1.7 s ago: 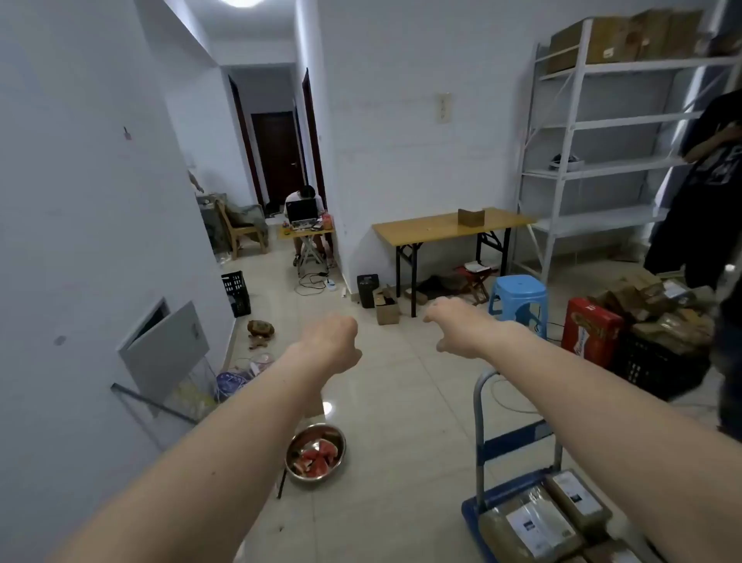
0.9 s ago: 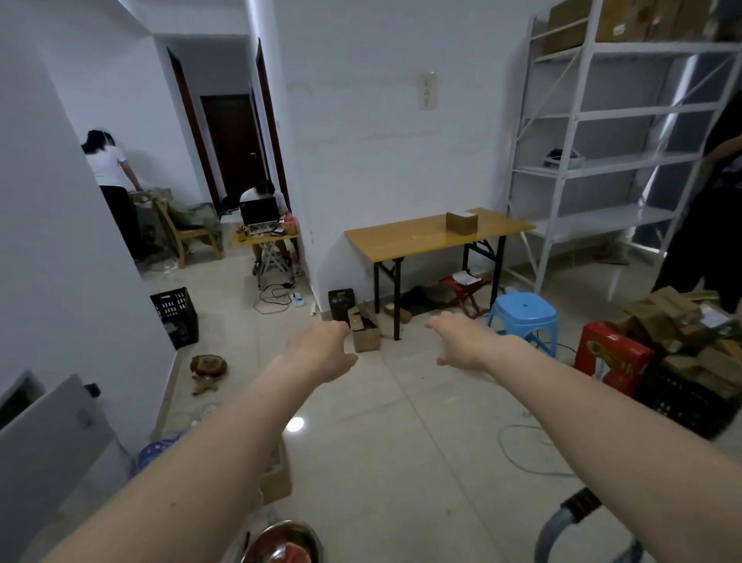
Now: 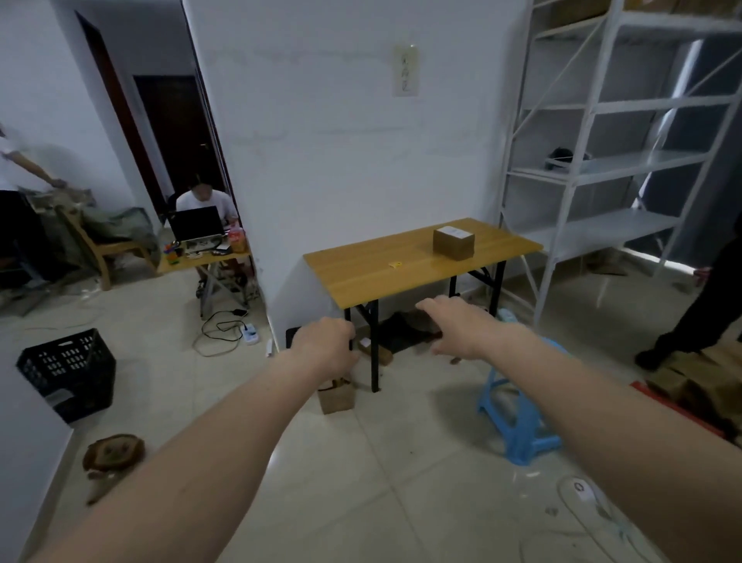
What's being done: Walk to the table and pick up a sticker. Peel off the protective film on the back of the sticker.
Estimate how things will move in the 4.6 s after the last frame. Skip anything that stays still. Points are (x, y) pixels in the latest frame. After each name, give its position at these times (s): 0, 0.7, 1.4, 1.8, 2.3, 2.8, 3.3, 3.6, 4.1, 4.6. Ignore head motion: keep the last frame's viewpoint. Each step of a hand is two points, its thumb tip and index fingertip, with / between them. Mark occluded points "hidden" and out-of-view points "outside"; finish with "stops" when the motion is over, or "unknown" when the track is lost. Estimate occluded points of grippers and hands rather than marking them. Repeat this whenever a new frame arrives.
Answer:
yellow and red fragile sticker: (395, 265) (395, 265) (395, 265) (395, 265) (395, 265) (395, 265) (395, 265) (395, 265) (398, 265) (428, 267)
left hand: (359, 348)/(350, 342) (380, 254)/(375, 251) (414, 236)/(410, 235) (421, 224)/(417, 224) (423, 216)/(419, 216) (428, 231)/(424, 230) (437, 255)/(431, 253) (421, 269)/(408, 262) (413, 272)/(402, 267) (422, 271)/(413, 262)
right hand: (430, 347)/(417, 300) (410, 259)/(406, 237) (438, 231)/(434, 222) (443, 221)/(440, 215) (436, 213)/(429, 209) (433, 234)/(426, 231) (445, 244)/(436, 239) (432, 261)/(423, 257) (404, 270)/(397, 263) (438, 273)/(427, 266)

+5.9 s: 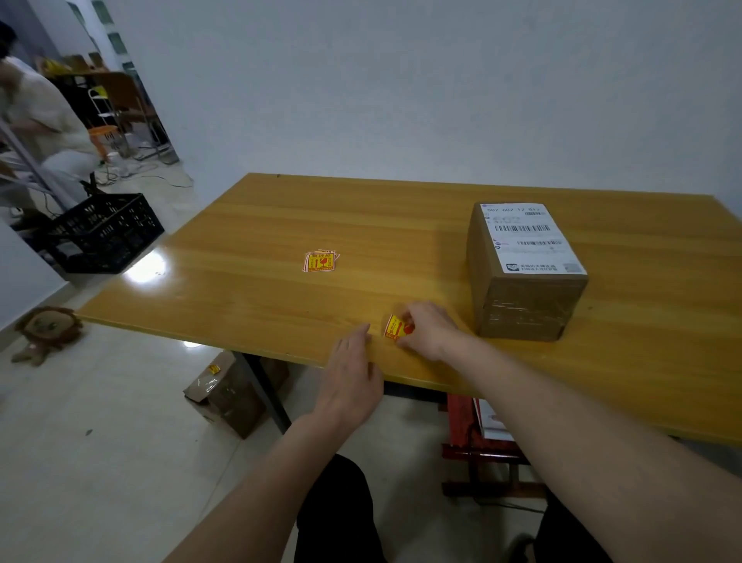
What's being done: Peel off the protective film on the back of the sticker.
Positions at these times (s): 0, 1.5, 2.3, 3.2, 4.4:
yellow and red fragile sticker: (398, 327) (417, 341) (409, 339) (414, 322) (418, 332)
left hand: (375, 360)/(366, 319) (421, 316)/(425, 316) (412, 315)/(416, 311) (423, 316)/(423, 304) (421, 313)/(427, 310)
right hand: (393, 340)/(402, 316) (422, 313)/(421, 306) (412, 314)/(410, 310) (397, 315)/(408, 303) (403, 309)/(408, 304)

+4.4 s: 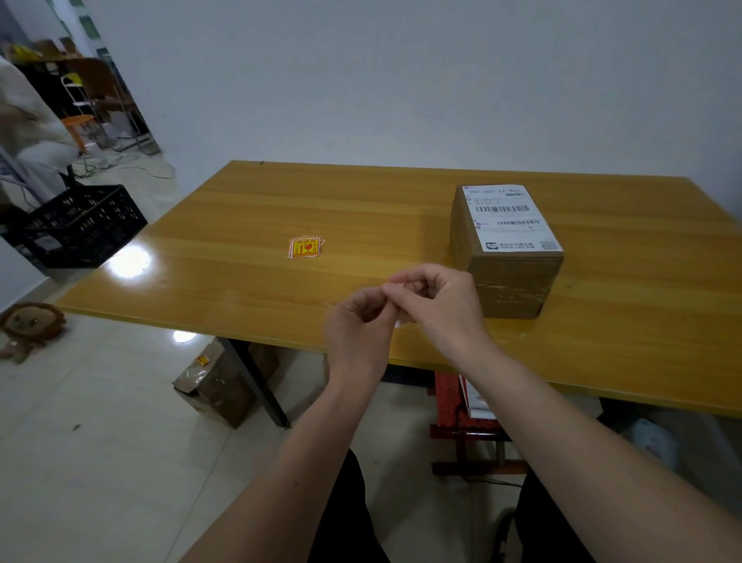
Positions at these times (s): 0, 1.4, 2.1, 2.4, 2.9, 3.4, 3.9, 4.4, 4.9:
yellow and red fragile sticker: (400, 311) (402, 299) (405, 307) (407, 305) (405, 292) (404, 295) (406, 300) stops
right hand: (384, 287)/(389, 282) (407, 286)/(396, 290) (409, 285)/(404, 283) (405, 282)/(406, 292) (403, 279)/(401, 290) (403, 286)/(405, 296) (402, 289)/(404, 296) (399, 293)/(401, 299) (400, 295)/(401, 302)

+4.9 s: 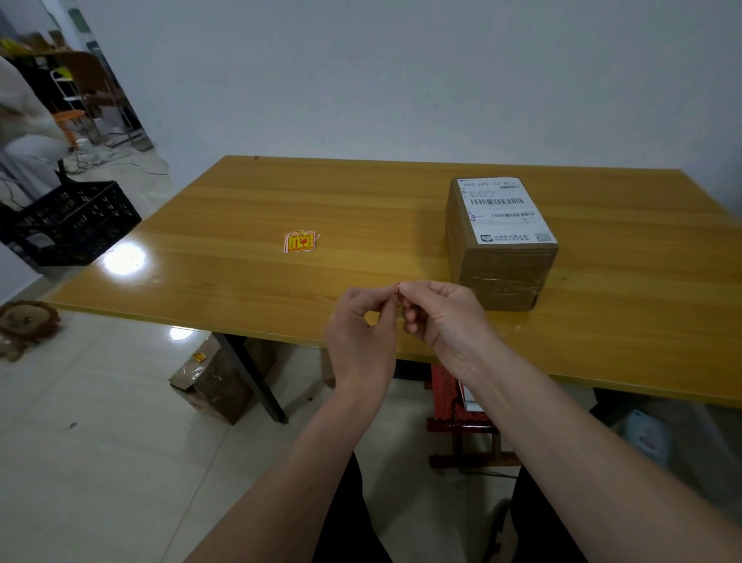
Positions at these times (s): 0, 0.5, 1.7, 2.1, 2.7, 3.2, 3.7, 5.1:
yellow and red fragile sticker: (399, 297) (395, 297) (404, 295) (406, 295) (405, 302) (416, 301) (404, 300) (398, 292)
white sticker backing film: hidden hidden hidden hidden hidden hidden (395, 302) (375, 280)
left hand: (397, 295)/(405, 286) (396, 293)/(404, 285) (389, 302)/(399, 291) (389, 300)/(399, 296) (399, 309)/(404, 301) (405, 295)/(413, 305) (380, 293)/(385, 300) (370, 276)/(373, 279)
right hand: (394, 288)/(396, 294) (392, 286)/(398, 294) (397, 295)/(399, 299) (399, 303)/(405, 300) (400, 302)/(414, 306) (408, 297)/(410, 311) (411, 307)/(412, 311) (404, 285)/(400, 318)

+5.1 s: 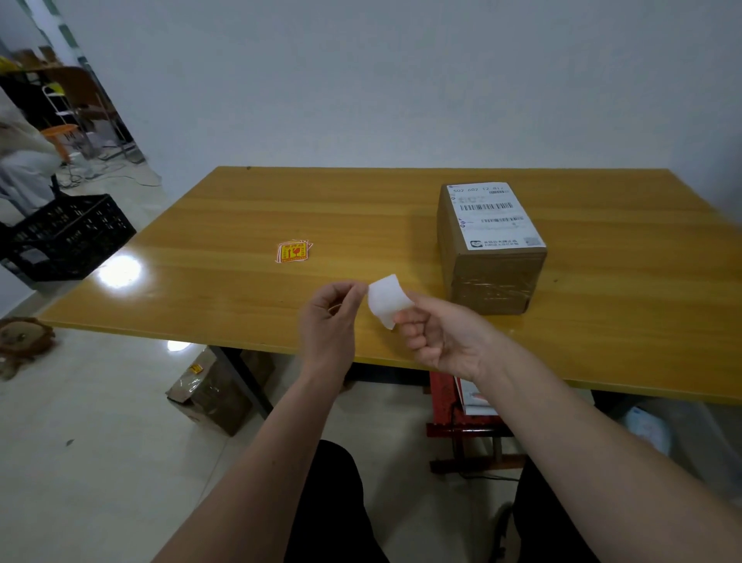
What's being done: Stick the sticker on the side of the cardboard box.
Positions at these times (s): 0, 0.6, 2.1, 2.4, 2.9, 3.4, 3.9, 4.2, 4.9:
yellow and red fragile sticker: (390, 301) (398, 305) (441, 290) (486, 300) (500, 281) (477, 277) stops
white sticker backing film: (366, 289) hidden hidden (399, 314) stops
left hand: (361, 285)/(364, 288) (363, 280)/(376, 278) (425, 301)/(427, 299) (461, 304)/(466, 304) (458, 256)/(465, 231) (451, 265)/(464, 241) (460, 268)/(466, 239) stops
right hand: (396, 294)/(392, 326) (412, 305)/(414, 312) (455, 286)/(455, 286) (497, 296)/(504, 300) (510, 281)/(518, 278) (487, 277)/(495, 276) (487, 276)/(496, 276) (486, 275)/(495, 275) (500, 269)/(493, 281)

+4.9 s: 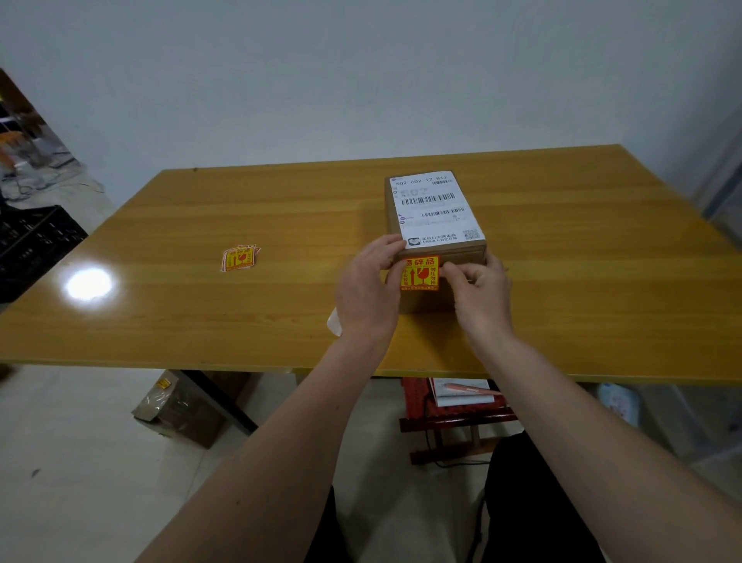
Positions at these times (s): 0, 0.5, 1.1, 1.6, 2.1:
left hand: (403, 263)/(403, 240) (403, 264)/(403, 240) (402, 263)/(402, 240) (401, 286)/(404, 243) (392, 286)/(403, 239)
right hand: (442, 264)/(435, 277) (436, 257)/(479, 225) (438, 253)/(449, 223) (418, 276)/(450, 224) (412, 281)/(449, 223)

